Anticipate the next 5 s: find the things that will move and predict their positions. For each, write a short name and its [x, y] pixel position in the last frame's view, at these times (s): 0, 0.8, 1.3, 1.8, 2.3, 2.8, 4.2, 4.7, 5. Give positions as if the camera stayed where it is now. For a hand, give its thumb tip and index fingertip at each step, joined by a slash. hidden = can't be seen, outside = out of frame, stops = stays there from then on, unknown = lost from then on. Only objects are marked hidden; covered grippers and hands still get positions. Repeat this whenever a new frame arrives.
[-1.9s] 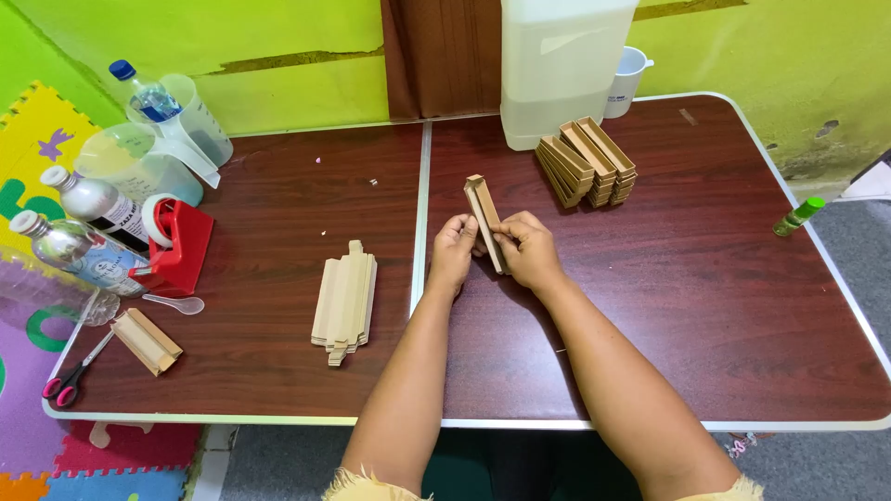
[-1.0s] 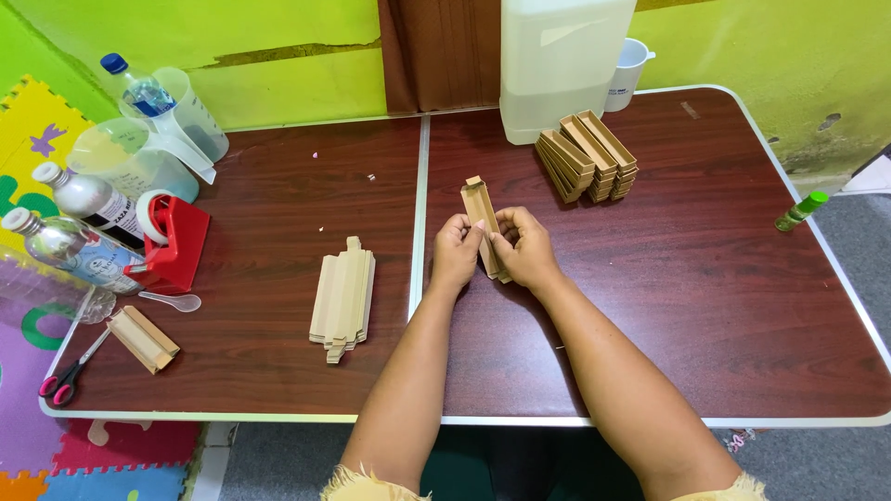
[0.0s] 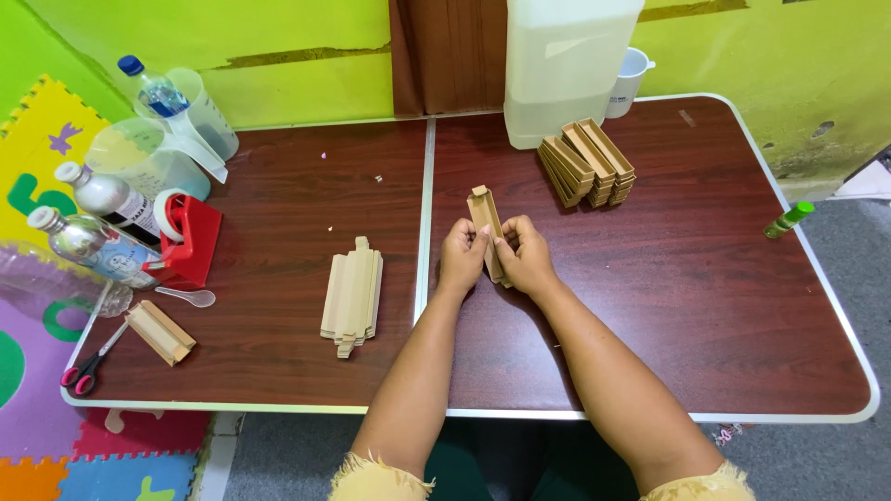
brown cardboard tray: [490, 234] [481, 239] [479, 242] [479, 240] [474, 241] [474, 243] [474, 235] stops
left hand: [488, 228]/[484, 236] [470, 216]/[472, 227] [460, 220]/[461, 229] [463, 216]/[466, 222] [466, 218]/[461, 220] [462, 219]/[459, 221] [467, 222]/[467, 223] [466, 215]/[471, 212] [466, 214]/[469, 210]
right hand: [497, 238]/[501, 233] [487, 249]/[490, 237] [487, 253]/[488, 238] [488, 250]/[489, 231] [483, 252]/[483, 234] [482, 252]/[481, 234] [486, 252]/[476, 229] [475, 256]/[475, 225] [477, 252]/[474, 223]

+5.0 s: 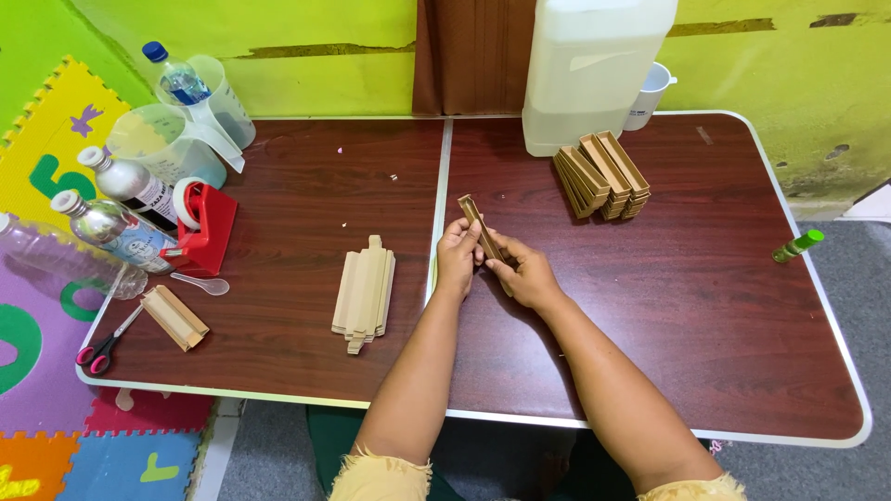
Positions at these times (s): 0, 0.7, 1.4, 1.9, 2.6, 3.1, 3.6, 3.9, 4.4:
brown cardboard tray: [486, 241] [494, 242] [508, 272] [508, 270] [501, 270] stops
left hand: [478, 220]/[480, 216] [484, 222]/[494, 221] [518, 243]/[520, 254] [514, 243]/[522, 249] stops
right hand: [486, 260]/[486, 231] [491, 256]/[499, 234] [518, 242]/[527, 224] [519, 239]/[524, 220] [515, 240]/[528, 219] [526, 237]/[530, 227] [527, 236]/[530, 229] stops

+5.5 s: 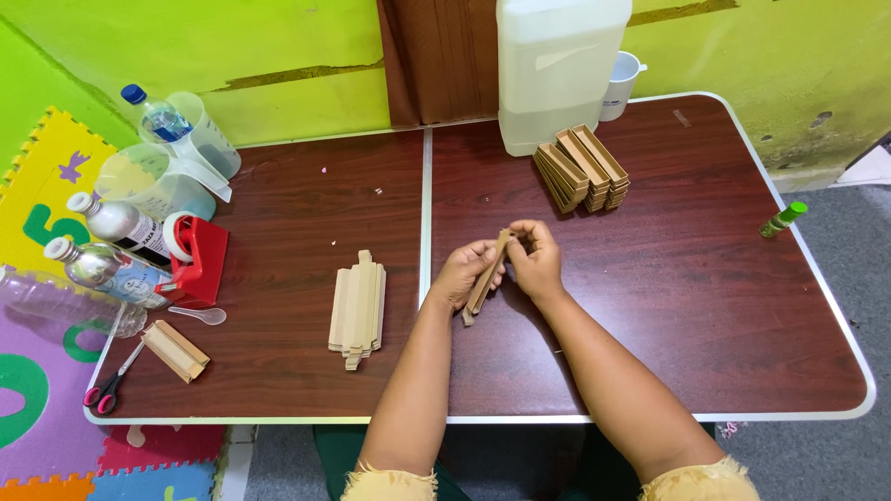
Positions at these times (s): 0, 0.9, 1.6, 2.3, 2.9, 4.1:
brown cardboard tray: [486, 276] [486, 248] [490, 238] [488, 240] [490, 243] [490, 248]
left hand: [499, 250]/[506, 244] [439, 225]/[478, 242] [473, 246]/[479, 234] [472, 246]/[480, 233] [474, 248]/[481, 234] [478, 252]/[485, 239]
right hand: [515, 239]/[514, 224] [511, 244]/[510, 226] [516, 232]/[530, 222] [513, 234]/[521, 218] [517, 229]/[533, 218] [520, 231]/[522, 220]

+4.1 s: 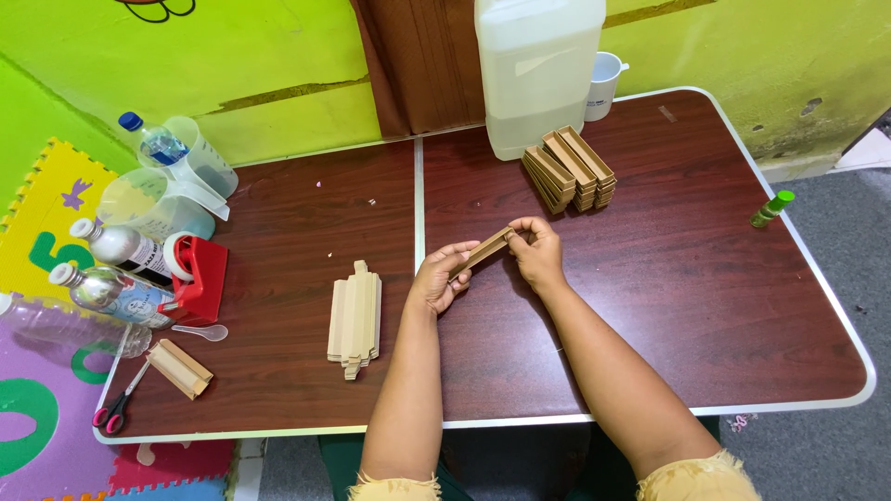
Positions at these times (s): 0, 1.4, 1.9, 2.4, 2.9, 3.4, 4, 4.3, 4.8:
brown cardboard tray: [482, 252] [479, 248] [472, 236] [471, 234] [465, 242] [465, 243] [481, 230] [469, 234] [472, 240]
left hand: [469, 257]/[476, 243] [464, 251]/[468, 238] [419, 232]/[437, 225] [436, 248]/[433, 227] [442, 247]/[433, 231] [442, 246]/[435, 233] [441, 239]/[439, 224] [427, 234]/[430, 223] [452, 241]/[439, 224]
right hand: [511, 233]/[512, 223] [501, 244]/[501, 214] [501, 237]/[506, 219] [498, 236]/[501, 218] [484, 245]/[484, 232] [485, 246]/[485, 234] [508, 231]/[514, 213] [494, 235]/[500, 221] [485, 246]/[490, 235]

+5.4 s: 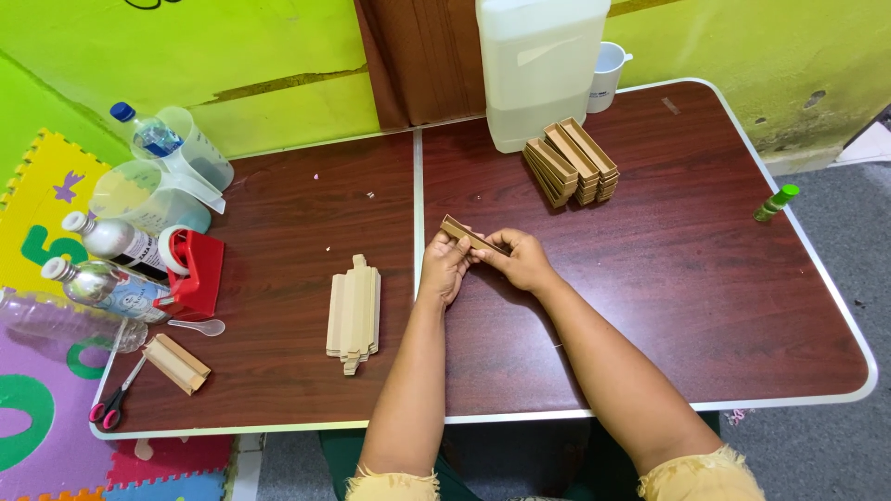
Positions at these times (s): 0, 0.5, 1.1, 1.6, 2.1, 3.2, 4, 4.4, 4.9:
brown cardboard tray: [475, 239] [454, 235] [448, 237] [447, 238] [451, 236] [535, 161] [575, 155] [566, 153] [566, 150]
left hand: [468, 237]/[467, 225] [437, 225]/[435, 221] [408, 223]/[416, 222] [400, 223]/[406, 217] [405, 223]/[407, 216] [416, 227]/[422, 222] [429, 228]/[429, 222] stops
right hand: [475, 252]/[479, 244] [473, 260]/[477, 251] [470, 260]/[477, 252] [473, 260]/[476, 249] [477, 253]/[482, 242] [549, 198]/[561, 192] [589, 183]/[611, 174] [573, 188]/[584, 180] [570, 195]/[584, 173]

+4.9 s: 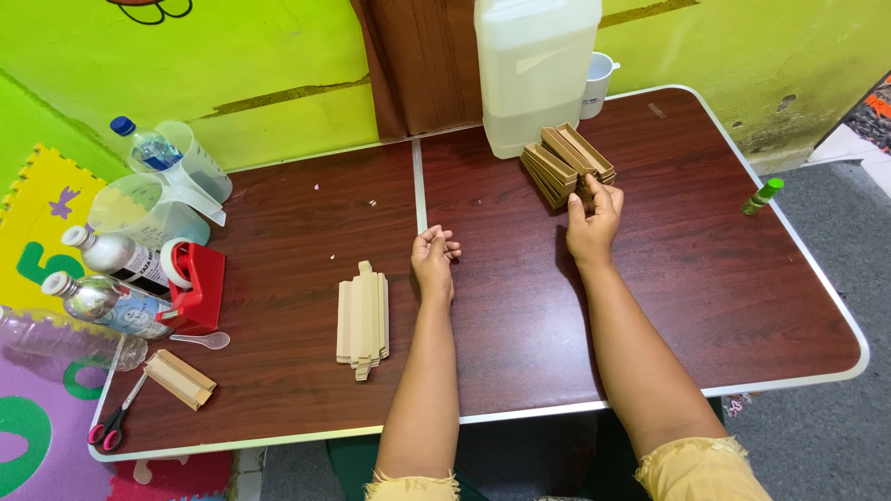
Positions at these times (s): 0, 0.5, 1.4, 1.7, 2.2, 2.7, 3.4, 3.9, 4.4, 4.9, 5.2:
flat die-cut cardboard blank: [362, 319] [362, 319] [362, 319] [362, 319] [362, 319] [362, 319] [361, 307] [361, 305] [348, 277] [501, 245] [507, 242]
left hand: [439, 233]/[437, 227] [440, 233]/[438, 227] [441, 233]/[439, 227] [441, 233]/[439, 227] [437, 232]/[434, 225] [449, 234]/[444, 227] [383, 300]/[369, 297] [383, 309]/[371, 312] [361, 305]/[359, 299] [474, 256]/[483, 257] [479, 251]/[489, 252]
right hand: [575, 195]/[588, 174] [566, 197]/[581, 171] [565, 198]/[598, 164] [554, 207]/[559, 196] [517, 237]/[519, 233] [519, 238]/[523, 236] [517, 237]/[520, 234] [517, 235]/[520, 233] [519, 231]/[520, 228] [538, 219]/[526, 213] [521, 249]/[514, 232]

